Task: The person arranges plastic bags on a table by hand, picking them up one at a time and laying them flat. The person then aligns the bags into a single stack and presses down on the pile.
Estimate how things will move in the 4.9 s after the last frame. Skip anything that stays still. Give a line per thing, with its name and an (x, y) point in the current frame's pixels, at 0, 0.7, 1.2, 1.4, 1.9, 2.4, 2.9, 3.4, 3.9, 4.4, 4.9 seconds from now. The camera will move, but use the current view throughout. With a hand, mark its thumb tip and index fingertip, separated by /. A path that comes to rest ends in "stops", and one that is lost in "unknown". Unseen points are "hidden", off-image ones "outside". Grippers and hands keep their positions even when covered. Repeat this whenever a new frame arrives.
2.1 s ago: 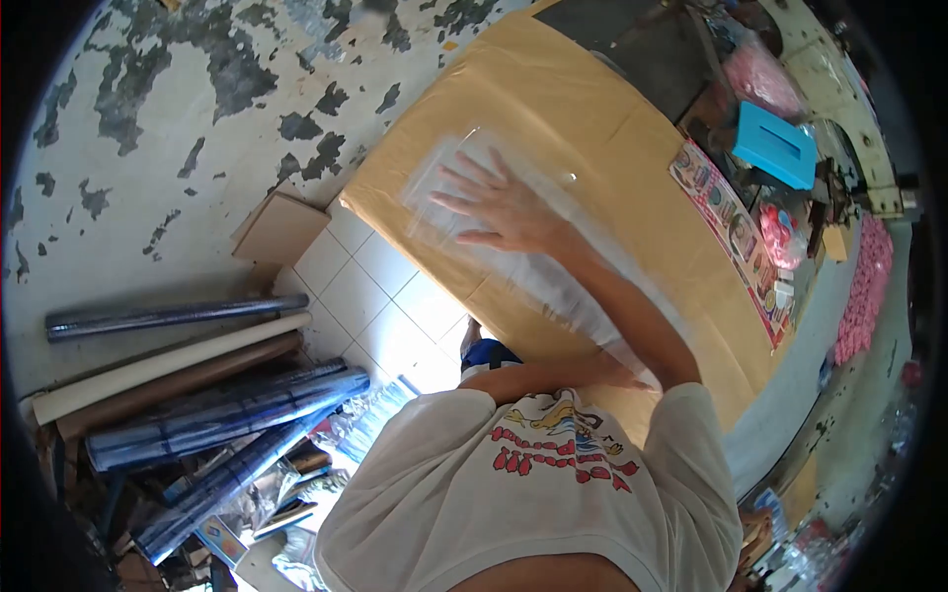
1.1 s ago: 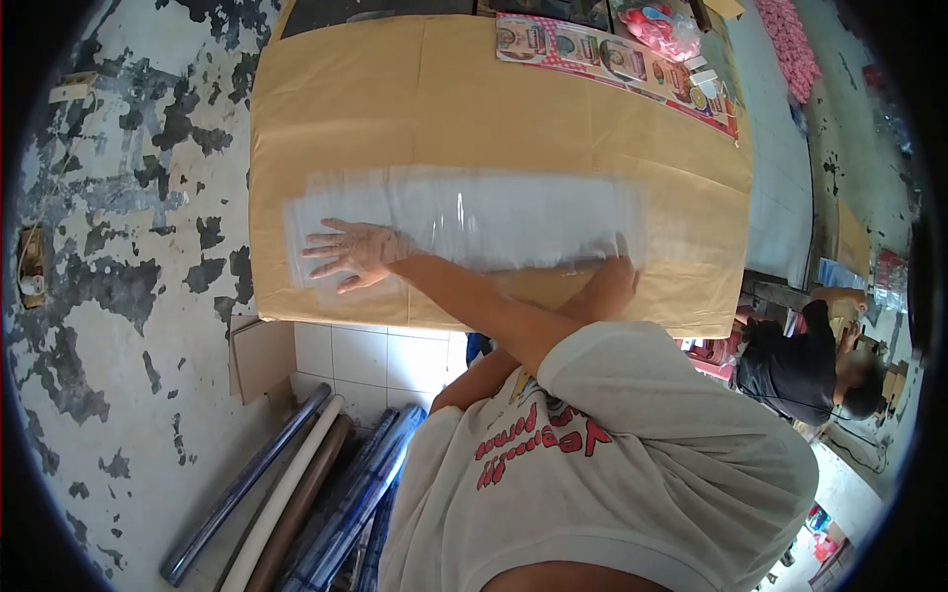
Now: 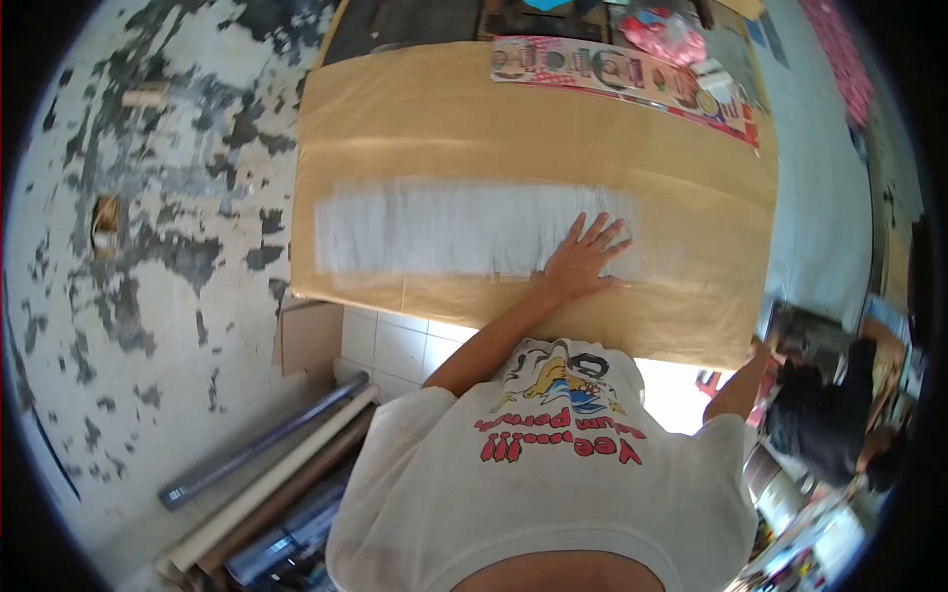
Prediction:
clear plastic bag: (708, 266) (753, 258) (653, 104) (283, 215) (414, 237) (434, 232) hidden hidden hidden hidden hidden
left hand: (622, 286)/(628, 240) (621, 289)/(629, 242) (619, 285)/(608, 227) (610, 288)/(604, 233) (597, 318)/(598, 266) (574, 283)/(563, 232) (563, 299)/(558, 240) (503, 304)/(498, 283) (349, 247)/(320, 272) (383, 213)/(351, 201) (394, 215)/(372, 201)
right hand: (761, 298)/(759, 296) (850, 313)/(849, 257) outside (264, 253)/(222, 212) (339, 271)/(320, 256) (345, 261)/(330, 244) (438, 204)/(430, 161) (408, 218)/(419, 180) (396, 226)/(409, 183) (400, 223)/(411, 186) (575, 204)/(589, 181)

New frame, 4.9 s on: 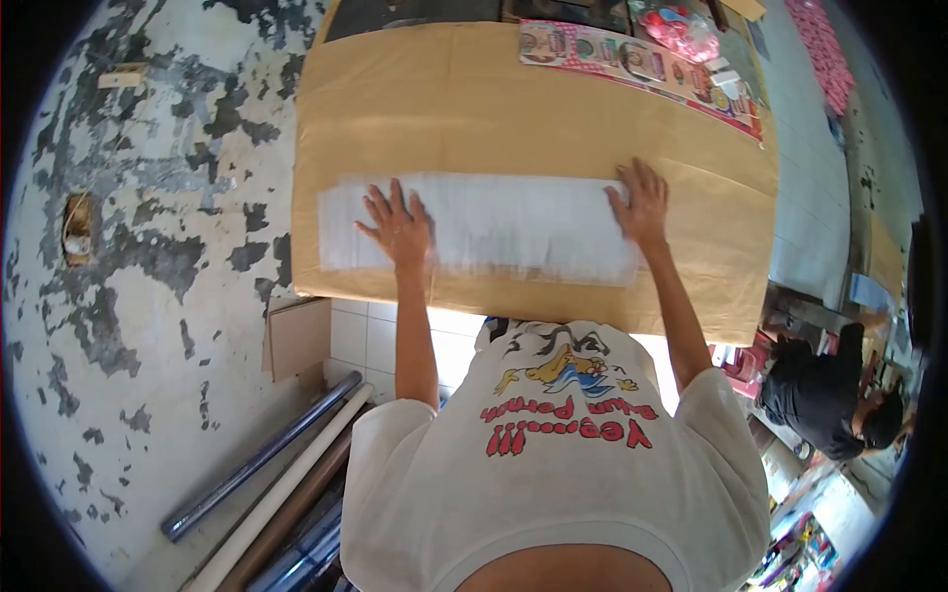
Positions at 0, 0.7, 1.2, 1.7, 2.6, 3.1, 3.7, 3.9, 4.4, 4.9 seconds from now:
stack of clear plastic bags: (477, 226) (497, 214) (485, 215) stops
clear plastic bag: hidden hidden (696, 248) (755, 244) (431, 219) (452, 222) (488, 219) (502, 213) hidden hidden
clear plastic bag: hidden hidden hidden hidden hidden hidden hidden hidden (692, 248) (761, 238)
left hand: (419, 200)/(392, 185) (609, 267)/(614, 223) (643, 233)/(626, 200) (643, 230)/(632, 199) (618, 251)/(612, 213) (621, 284)/(622, 243) (626, 270)/(630, 220) (624, 270)/(630, 228) (647, 266)/(642, 225) (645, 268)/(638, 227)
right hand: (612, 189)/(624, 168) (676, 211)/(687, 194) (739, 295)/(737, 294) (840, 270)/(842, 259) (317, 246)/(284, 220) (331, 254)/(315, 236) (354, 284)/(346, 258) (529, 271)/(509, 263) (738, 288)/(735, 280) (853, 262)/(856, 246)

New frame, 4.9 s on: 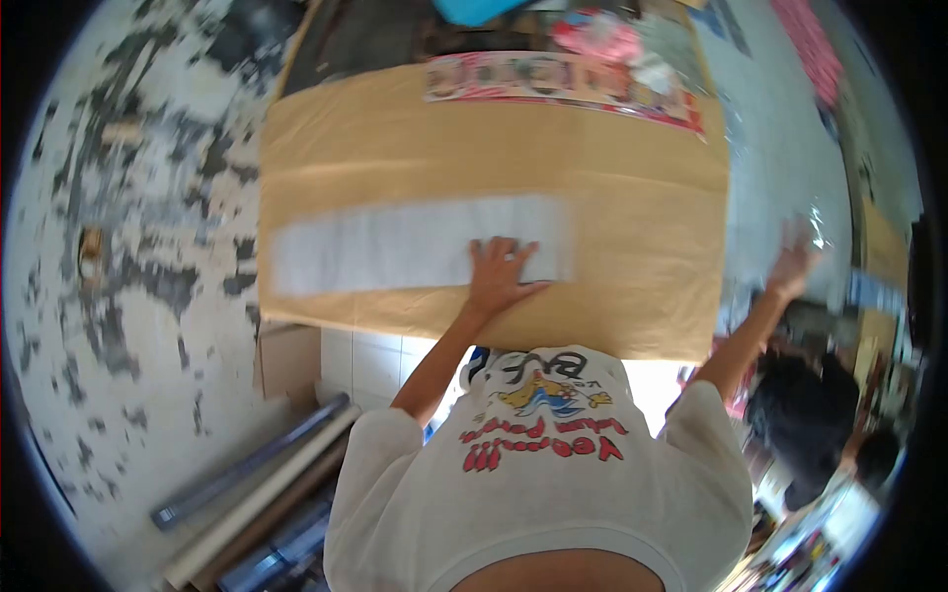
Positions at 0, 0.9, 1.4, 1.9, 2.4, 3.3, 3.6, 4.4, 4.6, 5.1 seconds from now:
clear plastic bag: (704, 241) (363, 249) (395, 244) (404, 245) hidden hidden hidden hidden hidden hidden
clear plastic bag: hidden hidden hidden hidden (648, 252) (330, 166) (320, 235) (400, 251) (396, 248) hidden
left hand: (545, 285)/(533, 245) (531, 291)/(517, 246) (551, 308)/(553, 256) (543, 285)/(531, 238) (554, 283)/(531, 224) (540, 288)/(516, 229) (536, 288)/(510, 230) (536, 310)/(521, 254) (530, 282)/(514, 225) (532, 289)/(514, 243)
right hand: (820, 253)/(826, 233) (294, 292)/(277, 284) (299, 294)/(285, 286) (404, 308)/(400, 305) (700, 290)/(698, 283) (280, 121)/(263, 40) (252, 269)/(229, 248) (286, 285)/(273, 264) (295, 291)/(286, 267) (512, 212)/(511, 184)

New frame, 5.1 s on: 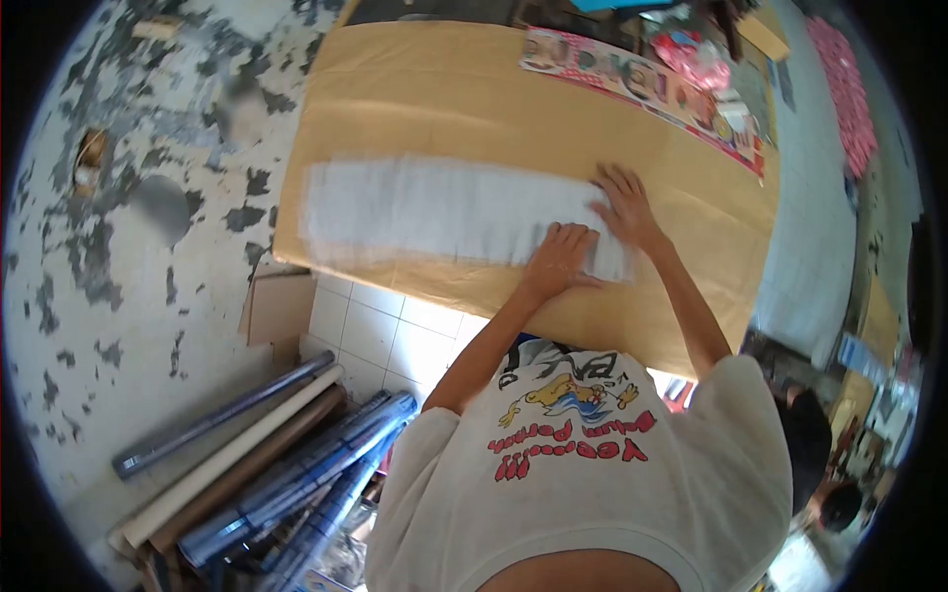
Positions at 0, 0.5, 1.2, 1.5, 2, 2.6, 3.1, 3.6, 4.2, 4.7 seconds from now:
stack of clear plastic bags: (467, 215) (459, 210) (453, 206) (450, 205) (456, 207) (444, 206) (462, 211) (474, 210) (542, 220) (542, 220)
left hand: (600, 286)/(593, 236) (501, 240)/(491, 215) (328, 198)/(307, 202) (307, 201)/(303, 205) (340, 191)/(328, 179) (345, 216)/(302, 250) (309, 198)/(291, 214) (402, 196)/(378, 179) (634, 289)/(642, 254) (635, 291)/(643, 255)
right hand: (595, 203)/(600, 176) (564, 198)/(577, 173) (566, 195)/(576, 173) (567, 195)/(577, 174) (567, 195)/(578, 175) (473, 176)/(482, 152) (410, 191)/(420, 152) (491, 198)/(505, 169) (647, 233)/(664, 211) (730, 324)/(728, 313)

